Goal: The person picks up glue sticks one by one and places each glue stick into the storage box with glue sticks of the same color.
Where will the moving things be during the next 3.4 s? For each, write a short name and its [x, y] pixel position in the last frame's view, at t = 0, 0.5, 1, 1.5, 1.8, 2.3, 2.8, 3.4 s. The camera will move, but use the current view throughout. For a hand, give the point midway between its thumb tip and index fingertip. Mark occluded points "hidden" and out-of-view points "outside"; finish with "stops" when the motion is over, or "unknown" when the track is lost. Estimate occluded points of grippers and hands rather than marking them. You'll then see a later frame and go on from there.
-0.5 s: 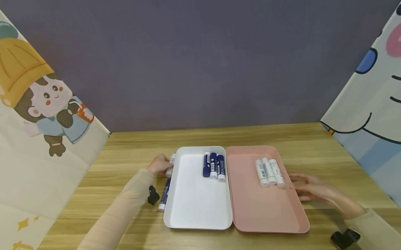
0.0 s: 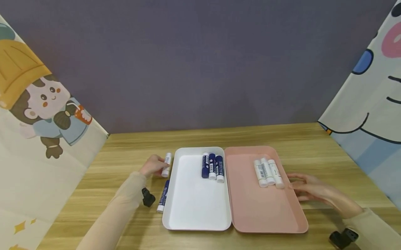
white glue stick: [167, 165] [166, 161] [169, 158] [174, 157] [179, 157] [189, 156] [204, 157] [223, 158]
left hand: [167, 166] [167, 162] [169, 159] [175, 158] [180, 157] [191, 157] [206, 158] [226, 159]

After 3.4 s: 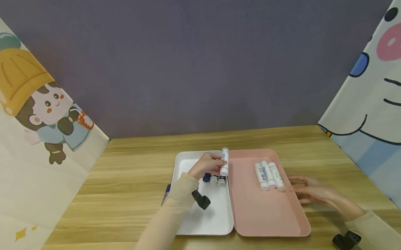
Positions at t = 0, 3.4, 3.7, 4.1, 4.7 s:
white glue stick: [224, 161] [253, 174] stops
left hand: [227, 162] [215, 156] [206, 157] [192, 159] [176, 167]

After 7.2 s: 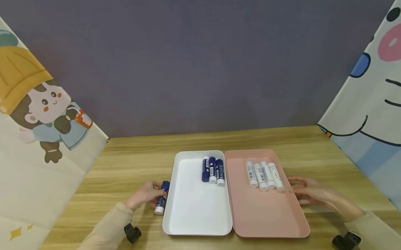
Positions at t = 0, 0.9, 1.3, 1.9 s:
dark blue glue stick: [162, 197] [163, 184] [170, 177] hidden
left hand: [164, 194] [165, 179] [172, 172] unknown

